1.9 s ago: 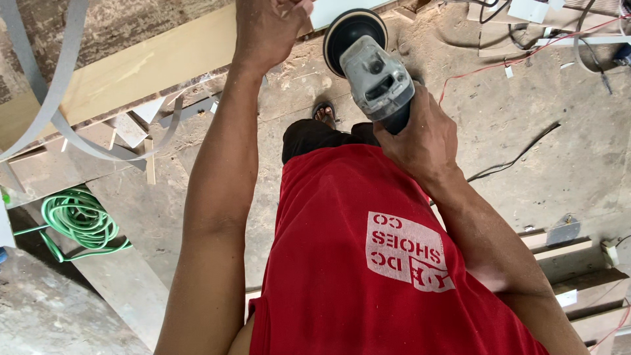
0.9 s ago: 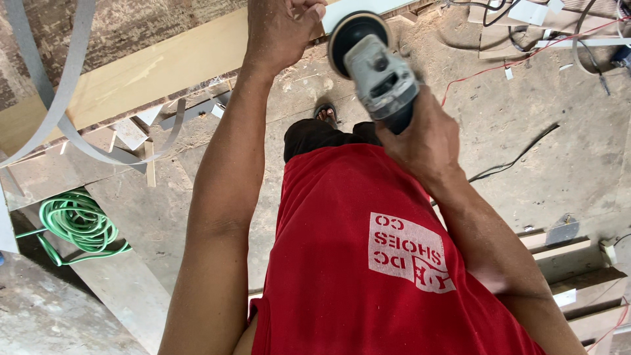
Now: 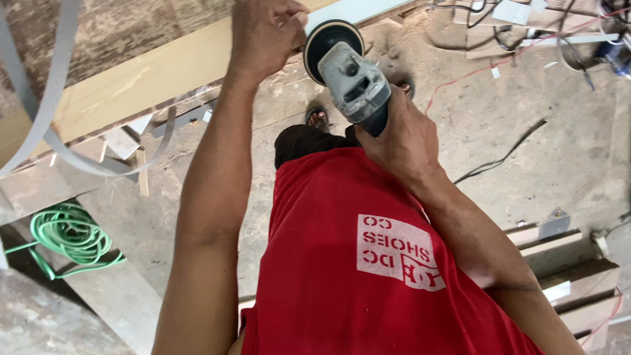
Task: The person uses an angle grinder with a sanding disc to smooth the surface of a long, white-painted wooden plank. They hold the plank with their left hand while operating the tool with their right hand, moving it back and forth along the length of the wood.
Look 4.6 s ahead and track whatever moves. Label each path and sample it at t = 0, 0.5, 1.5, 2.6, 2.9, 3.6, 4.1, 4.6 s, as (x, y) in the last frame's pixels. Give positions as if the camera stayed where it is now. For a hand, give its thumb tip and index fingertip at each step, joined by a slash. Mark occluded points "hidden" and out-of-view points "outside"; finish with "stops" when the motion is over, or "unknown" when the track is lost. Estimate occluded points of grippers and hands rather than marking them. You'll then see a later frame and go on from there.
angle grinder with sanding disc: (353, 82) (449, 48) (395, 64) (414, 57) (437, 40) outside (455, 39) (538, 1)
long white-painted plank: (347, 11) (350, 8) outside outside outside outside outside outside
left hand: (306, 13)/(305, 11) (301, 17)/(305, 16) (313, 44)/(302, 16) (307, 45)/outside (328, 33)/(307, 6) (332, 32)/(314, 2) (348, 37)/outside (355, 25)/outside
right hand: (360, 129)/(386, 91) (430, 97)/(469, 71) (397, 112)/(425, 79) (423, 104)/(446, 62) (436, 93)/(470, 55) (598, 19)/outside (467, 88)/(493, 44) (528, 59)/(561, 23)

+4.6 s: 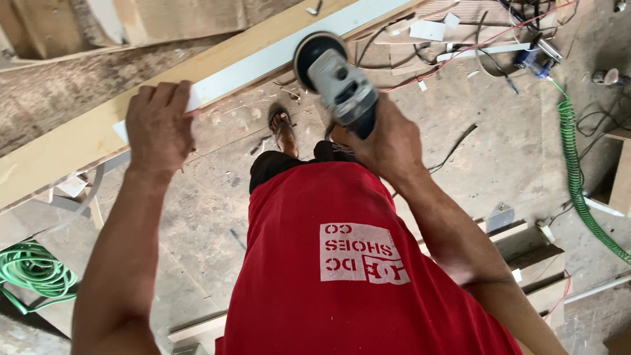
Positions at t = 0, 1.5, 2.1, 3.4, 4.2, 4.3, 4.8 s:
angle grinder with sanding disc: (341, 87) (389, 64) (530, 24) (498, 27) (428, 58) (415, 65) (465, 39)
long white-painted plank: (266, 59) (296, 41) (296, 43) (319, 34) (310, 37) (309, 37) (315, 34)
left hand: (200, 109)/(188, 86) (299, 58)/(286, 32) (297, 65)/(281, 35) (324, 52)/(304, 23) stops
right hand: (342, 134)/(367, 102) (393, 109)/(416, 76) (497, 50)/(541, 36) (479, 69)/(515, 54) (429, 104)/(458, 79) (417, 109)/(445, 78) (454, 84)/(485, 61)

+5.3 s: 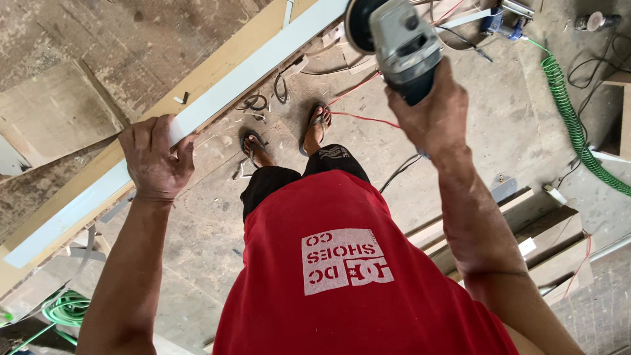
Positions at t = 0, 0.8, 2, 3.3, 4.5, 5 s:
angle grinder with sanding disc: (404, 47) (508, 112) (515, 141) (487, 123) (495, 193) (507, 210)
long white-painted plank: (197, 112) (209, 130) (163, 153) hidden outside outside
left hand: (192, 135)/(170, 116) (214, 118)/(220, 99) (192, 153)/(163, 120) unknown
right hand: (388, 93)/(426, 64) (479, 130)/(505, 120) (486, 150)/(511, 145) (458, 136)/(485, 120) (470, 191)/(483, 193) (485, 207)/(497, 207)

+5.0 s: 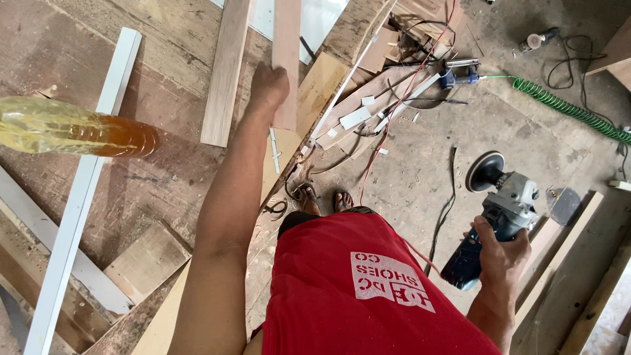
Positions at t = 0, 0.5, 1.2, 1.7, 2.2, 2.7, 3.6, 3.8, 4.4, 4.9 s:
angle grinder with sanding disc: (503, 215) (501, 214) (489, 185) (448, 170) (432, 155) (430, 118) (407, 102) (409, 96) (406, 100) (435, 109)
wood-grain plank with white edge: (286, 54) (289, 69) (303, 127) (252, 188) (243, 202) (244, 211) (243, 208) (243, 210) (242, 209) (228, 234)
left hand: (282, 70)/(285, 67) (297, 79)/(298, 90) (265, 223)/(241, 199) (190, 322)/(164, 307) (273, 203)/(241, 179) (250, 215)/(247, 200) (246, 213)/(243, 204) (246, 215)/(242, 205) (256, 206)/(238, 197) (198, 283)/(186, 274)
right hand: (480, 219)/(497, 216) (479, 218)/(494, 214) (468, 195)/(484, 188) (434, 187)/(440, 175) (421, 169)/(422, 169) (427, 128)/(421, 131) (405, 108)/(403, 114) (408, 104)/(405, 110) (403, 104)/(403, 112) (437, 112)/(427, 127)

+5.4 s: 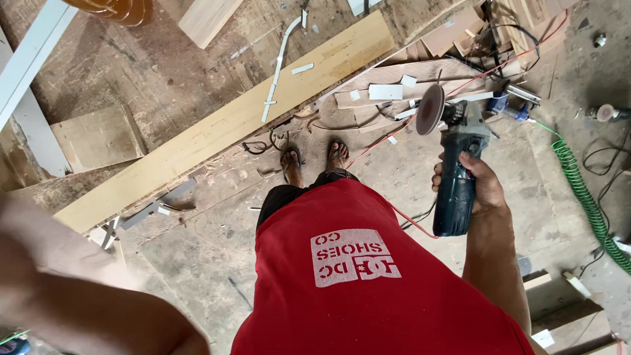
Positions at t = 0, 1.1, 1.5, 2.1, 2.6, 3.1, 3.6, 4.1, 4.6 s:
angle grinder with sanding disc: (460, 150) (404, 145) (400, 142) (401, 141) (434, 159) (406, 185) (215, 224) (116, 244) (112, 245)
wood-grain plank with white edge: (64, 247) (197, 156) (195, 157) (193, 158) (223, 129) (222, 128) (178, 156) (131, 181) (118, 191)
left hand: (51, 174)/(47, 163) (193, 160)/(203, 146) (194, 160)/(204, 147) (192, 160)/(203, 146) (235, 127)/(237, 114) (165, 174)/(173, 164) (77, 214)/(78, 205) (82, 211)/(83, 208) (80, 211)/(83, 207)
right hand: (460, 155)/(439, 156) (399, 155)/(397, 154) (393, 151)/(391, 152) (393, 150)/(391, 151) (431, 166)/(420, 172) (397, 198)/(395, 199) (208, 255)/(230, 226) (124, 276)/(138, 246) (117, 276)/(133, 251)

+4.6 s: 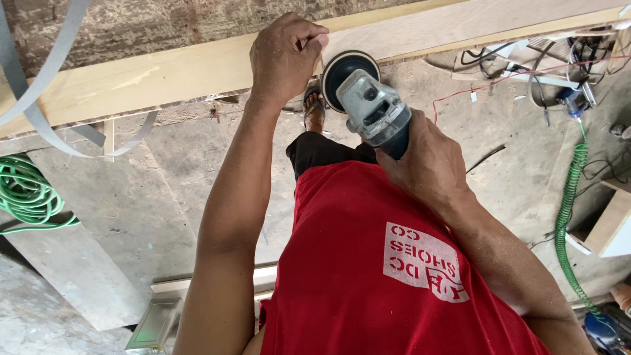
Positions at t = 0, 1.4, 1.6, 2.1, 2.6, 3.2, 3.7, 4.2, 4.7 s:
angle grinder with sanding disc: (373, 106) (418, 96) (471, 84) (496, 76) (561, 64) (529, 72) (591, 54) outside outside
wood-grain plank with white edge: (458, 25) (448, 27) (466, 18) (485, 14) (483, 18) (521, 6) (538, 5) (552, 5) (541, 6)
left hand: (326, 37)/(325, 33) (345, 72)/(335, 32) (350, 72)/(339, 30) (350, 71)/(335, 31) (343, 69)/(328, 32) (367, 74)/(365, 17) (384, 59)/(382, 17) (408, 52)/(389, 19) (385, 54)/(382, 18)
right hand: (378, 151)/(407, 123) (412, 141)/(443, 126) (451, 127)/(487, 115) (482, 123)/(511, 109) (533, 110)/(568, 99) (525, 117)/(548, 100) (571, 100)/(599, 91) outside outside

